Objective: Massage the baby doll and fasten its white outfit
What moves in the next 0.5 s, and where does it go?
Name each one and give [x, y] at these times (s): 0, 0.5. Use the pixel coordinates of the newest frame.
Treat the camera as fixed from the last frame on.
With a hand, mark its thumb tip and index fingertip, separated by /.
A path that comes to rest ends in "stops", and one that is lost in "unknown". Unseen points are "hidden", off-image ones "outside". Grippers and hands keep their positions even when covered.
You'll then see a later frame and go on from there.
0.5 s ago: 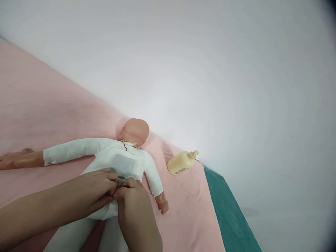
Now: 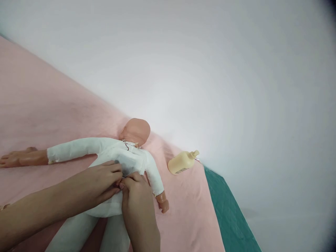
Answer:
right hand: [127, 180]/[111, 189] [128, 175]/[117, 177]

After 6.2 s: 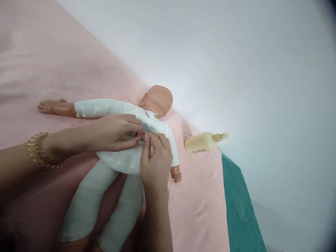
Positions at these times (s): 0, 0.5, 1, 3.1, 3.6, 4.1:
left hand: [140, 137]/[137, 143] [140, 126]/[144, 127] [140, 127]/[147, 125] unknown
right hand: [148, 137]/[140, 136] [145, 134]/[144, 125] [143, 134]/[147, 123] unknown

